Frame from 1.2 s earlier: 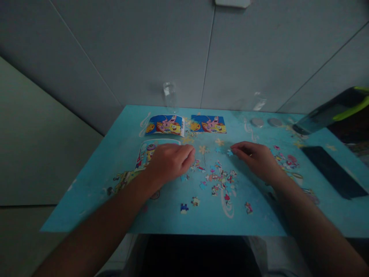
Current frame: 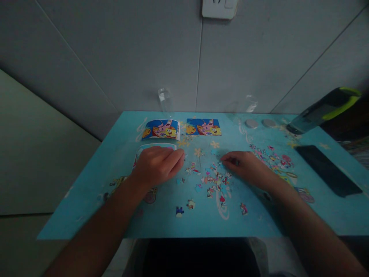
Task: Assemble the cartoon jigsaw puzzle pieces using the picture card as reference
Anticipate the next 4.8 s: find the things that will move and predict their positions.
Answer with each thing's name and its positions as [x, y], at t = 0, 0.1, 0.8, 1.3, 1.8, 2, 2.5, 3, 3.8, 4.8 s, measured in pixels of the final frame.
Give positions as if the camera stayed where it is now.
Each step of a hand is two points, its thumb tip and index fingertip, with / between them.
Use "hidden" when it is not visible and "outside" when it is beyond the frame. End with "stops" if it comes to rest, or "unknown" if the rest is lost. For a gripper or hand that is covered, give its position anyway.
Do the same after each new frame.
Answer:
light blue puzzle piece: hidden hidden hidden hidden hidden hidden [223, 188] [209, 151] [207, 153] [212, 151]
left hand: [181, 157]/[181, 155] [179, 156]/[179, 154] [175, 191]/[180, 181] [173, 194]/[179, 186] [177, 196]/[181, 190] [178, 196]/[183, 190] [178, 183]/[179, 181] [204, 171]/[202, 166] [206, 173]/[206, 159] [208, 172]/[209, 157]
right hand: [226, 163]/[221, 163] [226, 163]/[221, 160] [241, 178]/[232, 175] [228, 193]/[220, 187] [226, 192]/[221, 187] [226, 192]/[221, 186] [228, 189]/[223, 187] [212, 150]/[209, 149] [212, 155]/[207, 151] [218, 155]/[214, 148]

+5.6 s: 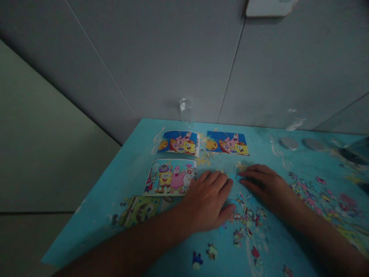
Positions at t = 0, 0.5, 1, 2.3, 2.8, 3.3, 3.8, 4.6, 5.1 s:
left hand: [237, 209]/[234, 184] [236, 209]/[235, 184] [236, 209]/[235, 184] [233, 206]/[234, 185] [232, 206]/[235, 185] [232, 206]/[235, 185] [233, 207]/[234, 184] [220, 197]/[225, 182] [167, 155]/[157, 164]
right hand: [244, 181]/[238, 175] [242, 180]/[236, 175] [241, 182]/[236, 179] [267, 180]/[258, 176] [269, 179]/[260, 175] [265, 185]/[259, 181] [264, 183]/[259, 181] [270, 178]/[261, 175] [270, 178]/[263, 174]

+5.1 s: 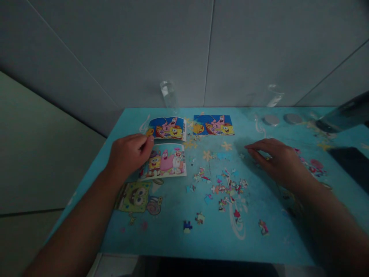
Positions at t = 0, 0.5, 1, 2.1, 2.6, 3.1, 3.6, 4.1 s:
left hand: [153, 141]/[144, 152] [162, 146]/[151, 157] stops

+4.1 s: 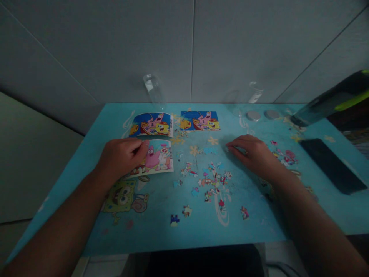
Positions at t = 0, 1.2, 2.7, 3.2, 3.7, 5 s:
left hand: [147, 145]/[135, 156] [149, 145]/[136, 156] [153, 143]/[144, 153] [150, 142]/[141, 154] [156, 152]/[144, 164] [178, 173]/[169, 181]

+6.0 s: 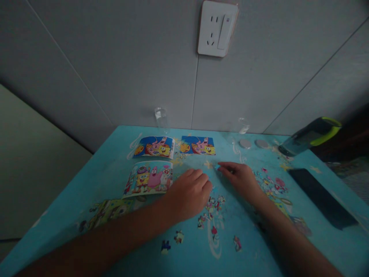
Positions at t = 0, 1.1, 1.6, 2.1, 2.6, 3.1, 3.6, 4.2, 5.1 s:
light blue puzzle piece: [217, 167] [213, 174] stops
left hand: [207, 190]/[203, 192] [215, 193]/[214, 181] [216, 194]/[214, 181] [216, 194]/[215, 180] [216, 194]/[216, 178] [215, 193]/[213, 178] [214, 191]/[212, 178] [218, 201]/[218, 185] unknown
right hand: [221, 169]/[217, 165] [218, 173]/[215, 173] [217, 173]/[215, 175] [230, 171]/[227, 170] [225, 176]/[225, 174] [227, 175]/[223, 173] [229, 171]/[224, 171] [230, 169]/[225, 167] [233, 201]/[241, 220]

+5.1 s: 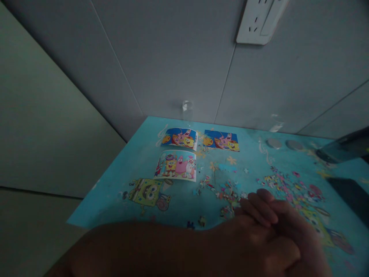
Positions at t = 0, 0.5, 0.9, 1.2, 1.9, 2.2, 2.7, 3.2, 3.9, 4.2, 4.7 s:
right hand: [268, 196]/[275, 215] [248, 218]/[249, 228] unknown

